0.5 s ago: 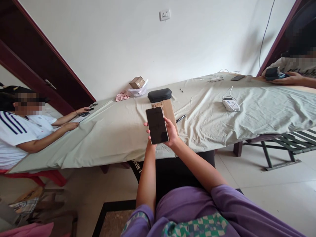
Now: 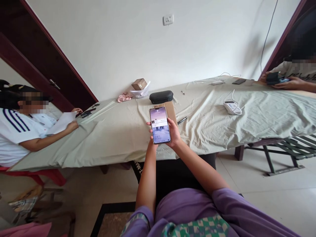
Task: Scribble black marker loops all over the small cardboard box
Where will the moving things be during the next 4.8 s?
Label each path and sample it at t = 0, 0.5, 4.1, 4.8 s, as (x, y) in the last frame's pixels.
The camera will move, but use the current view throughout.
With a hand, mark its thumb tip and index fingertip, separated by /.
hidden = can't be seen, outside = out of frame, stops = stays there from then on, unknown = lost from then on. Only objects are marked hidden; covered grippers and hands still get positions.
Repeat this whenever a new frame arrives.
small scribbled cardboard box: hidden (162, 121) (174, 116) (172, 117)
black smartphone: (160, 125) (174, 115) hidden (199, 124)
right hand: (166, 118)/(153, 117) (181, 109)/(179, 113) (183, 113)/(177, 115) (179, 134)/(179, 110)

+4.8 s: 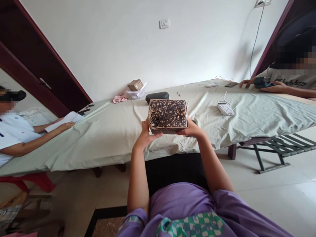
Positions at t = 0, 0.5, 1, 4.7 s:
small scribbled cardboard box: (168, 117) (163, 117) (168, 114) (161, 119)
left hand: (162, 133)/(153, 117) (152, 127)/(151, 119) (156, 122)/(152, 111) (157, 130)/(155, 119)
right hand: (175, 134)/(174, 110) (175, 132)/(178, 103) (179, 131)/(180, 102) (174, 126)/(171, 123)

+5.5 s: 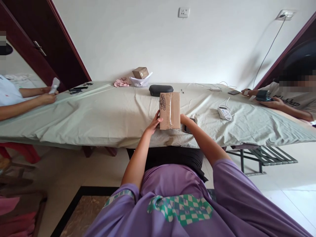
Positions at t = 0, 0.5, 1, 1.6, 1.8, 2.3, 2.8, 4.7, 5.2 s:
small scribbled cardboard box: (169, 111) (171, 110) (170, 112) (169, 110) (169, 110) (168, 108) (163, 107) (166, 108) (167, 108)
black marker pen: hidden (188, 113) (177, 111) (180, 113) (180, 111) (189, 109) (194, 119) hidden (184, 119)

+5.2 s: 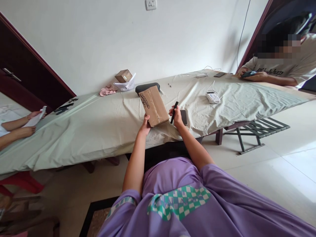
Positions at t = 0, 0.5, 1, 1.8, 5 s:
black smartphone: (184, 117) (184, 117) (184, 117) (184, 117) (165, 112)
right hand: (174, 107)/(173, 108) (170, 111)/(169, 110) (174, 101)/(171, 109) (168, 113)/(165, 110) (173, 106)/(167, 108)

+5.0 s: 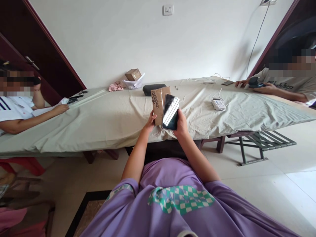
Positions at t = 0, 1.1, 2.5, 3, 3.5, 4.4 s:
small scribbled cardboard box: (159, 105) (171, 107) (167, 102) (171, 108) (163, 113) (162, 113)
black smartphone: (170, 112) hidden hidden hidden (187, 119) (187, 119)
left hand: (157, 114)/(157, 109) (151, 111)/(157, 110) (151, 112)/(155, 108) unknown
right hand: (179, 107)/(172, 108) (178, 115)/(176, 111) (181, 109)/(174, 109) (171, 126)/(174, 120) (167, 128)/(177, 99) (174, 114)/(173, 105)

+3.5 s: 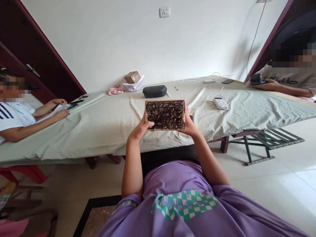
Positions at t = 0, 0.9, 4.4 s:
small scribbled cardboard box: (165, 115) (163, 115) (158, 114)
right hand: (170, 131)/(178, 100) (176, 116)/(175, 106) unknown

